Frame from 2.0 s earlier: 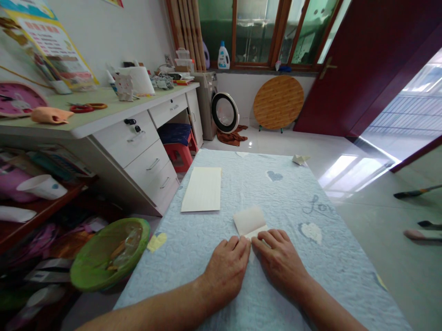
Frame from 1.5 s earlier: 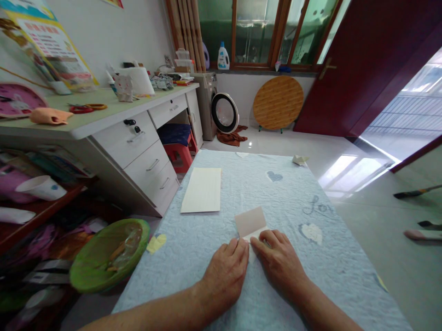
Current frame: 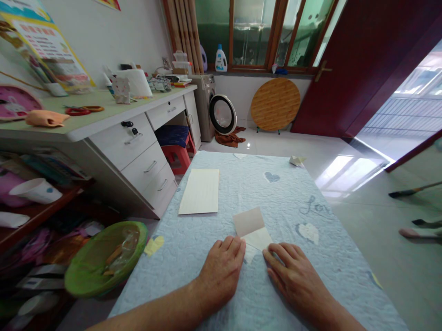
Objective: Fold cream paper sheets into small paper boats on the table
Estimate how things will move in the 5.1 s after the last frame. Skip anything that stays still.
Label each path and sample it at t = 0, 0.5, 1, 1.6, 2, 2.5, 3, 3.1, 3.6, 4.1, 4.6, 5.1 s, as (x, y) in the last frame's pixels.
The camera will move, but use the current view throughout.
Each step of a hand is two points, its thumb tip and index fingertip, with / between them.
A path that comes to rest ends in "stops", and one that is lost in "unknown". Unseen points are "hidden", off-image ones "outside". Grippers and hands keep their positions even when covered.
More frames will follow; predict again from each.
cream paper being folded into a boat: (252, 232) (254, 230) (252, 231) (253, 240) (253, 243) (251, 246) stops
left hand: (235, 260)/(245, 243) (235, 257)/(246, 242) (244, 246)/(246, 231) (241, 250)/(250, 241) (240, 251)/(253, 239) (236, 249)/(248, 233) (236, 247)/(247, 233) (237, 247)/(247, 233) (236, 247)/(249, 233) (237, 250)/(249, 234) (239, 252)/(251, 236) (241, 252)/(250, 237)
right hand: (269, 266)/(262, 256) (267, 235)/(262, 220) (263, 221)/(264, 221) (258, 224)/(256, 207) (258, 226)/(253, 218) (260, 233)/(254, 235) (253, 236)/(249, 241) (251, 237)/(248, 242) (251, 240)/(248, 245) (253, 240)/(251, 245) (252, 243)/(250, 245) (251, 244)/(251, 246)

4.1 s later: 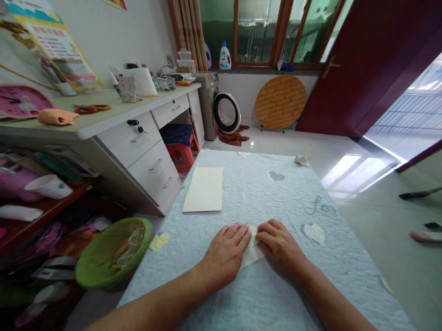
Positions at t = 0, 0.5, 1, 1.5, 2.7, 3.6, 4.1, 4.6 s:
left hand: (241, 249)/(253, 234) (242, 251)/(254, 236) (244, 251)/(254, 236) (243, 250)/(255, 234) (251, 257)/(258, 246) (252, 264)/(260, 251) unknown
right hand: (257, 240)/(255, 245) (255, 242)/(254, 244) (254, 243)/(255, 246) (261, 246)/(255, 248) (264, 242)/(253, 239) (277, 253)/(263, 240) (268, 240)/(262, 231) (266, 238)/(264, 241)

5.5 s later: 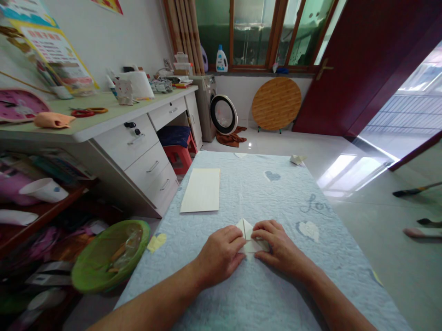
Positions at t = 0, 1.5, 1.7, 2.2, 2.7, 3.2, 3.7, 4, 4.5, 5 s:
left hand: (244, 254)/(247, 249) (238, 241)/(238, 245) (238, 238)/(236, 243) (234, 235)/(231, 240) (233, 235)/(230, 238) (230, 236)/(235, 230) (239, 252)/(245, 242) (227, 254)/(237, 243) (217, 256)/(227, 245) (216, 254)/(225, 246)
right hand: (257, 253)/(251, 240) (252, 239)/(252, 246) (253, 237)/(253, 244) (257, 233)/(258, 239) (257, 233)/(259, 238) (262, 231)/(263, 236) (256, 242)/(255, 247) (254, 253)/(242, 241) (258, 264)/(251, 241) (271, 249)/(267, 244)

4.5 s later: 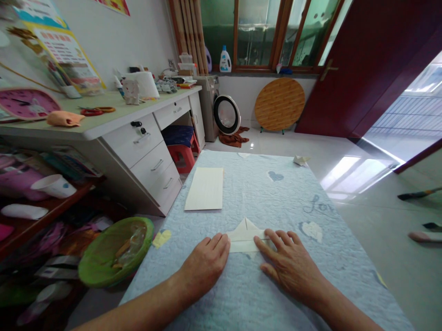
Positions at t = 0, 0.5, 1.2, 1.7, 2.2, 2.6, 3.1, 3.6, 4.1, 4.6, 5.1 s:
cream paper being folded into a boat: (246, 237) (249, 238) (250, 233) (255, 221) (254, 230) (257, 231) (256, 227) (256, 227) (255, 226) (255, 227) (259, 227)
left hand: (220, 254)/(230, 244) (220, 252)/(229, 244) (242, 233)/(248, 212) (252, 227)/(247, 219) (249, 239)/(246, 243) (246, 241)/(245, 244) (244, 231)/(241, 235) (243, 227)/(239, 232) (241, 228)/(237, 231) (240, 229)/(237, 229) (252, 240)/(256, 236)
right hand: (261, 263)/(254, 240) (274, 248)/(271, 243) (259, 231)/(262, 233) (258, 227)/(259, 229) (265, 233)/(261, 237) (274, 239)/(272, 243) (270, 230)/(271, 237) (270, 227)/(272, 235) (270, 227)/(274, 236) (272, 228)/(274, 235) (276, 228)/(279, 233)

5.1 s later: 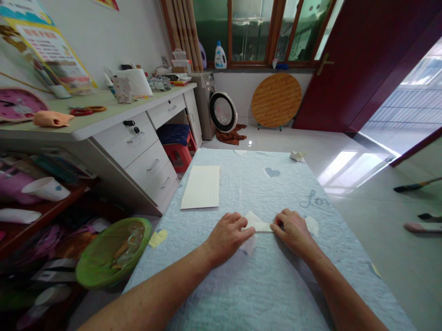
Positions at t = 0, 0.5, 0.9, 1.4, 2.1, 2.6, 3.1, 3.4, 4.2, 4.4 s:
cream paper being folded into a boat: (256, 223) (252, 221) (249, 223) (249, 223) (251, 225) (250, 224) (246, 217) (247, 220) (255, 218) (255, 220)
left hand: (249, 236)/(253, 232) (249, 239)/(252, 234) (235, 242)/(242, 235) (233, 243)/(241, 234) (228, 243)/(236, 235) (241, 238)/(241, 228) (241, 222)/(238, 205) (241, 221)/(240, 210) (260, 240)/(256, 223) (259, 238)/(253, 226)
right hand: (273, 223)/(276, 229) (263, 234)/(252, 238) (259, 240)/(250, 241) (250, 245)/(242, 237) (279, 245)/(271, 238) (263, 233)/(256, 228) (260, 226)/(257, 227) (254, 229)/(255, 229) (251, 226)/(257, 228) (251, 226)/(259, 228)

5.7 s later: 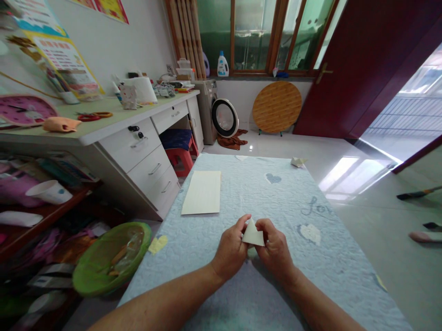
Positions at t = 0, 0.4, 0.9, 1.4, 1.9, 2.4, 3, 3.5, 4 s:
cream paper being folded into a boat: (253, 234) (253, 238) (252, 236) (247, 245) (246, 249) (245, 244) (245, 241) (254, 244) (251, 240)
left hand: (250, 235)/(253, 217) (252, 234)/(256, 220) (250, 243)/(255, 220) (249, 225)/(249, 224) (248, 225)/(243, 233) (246, 222)/(240, 230) (244, 221)/(239, 229) (252, 227)/(245, 233) (248, 224)/(242, 230)
right hand: (256, 236)/(255, 233) (259, 235)/(251, 227) (261, 235)/(249, 224) (258, 242)/(243, 232) (258, 243)/(242, 234) (260, 243)/(257, 244) (260, 237)/(257, 240) (255, 238)/(257, 238) (263, 228)/(257, 233)

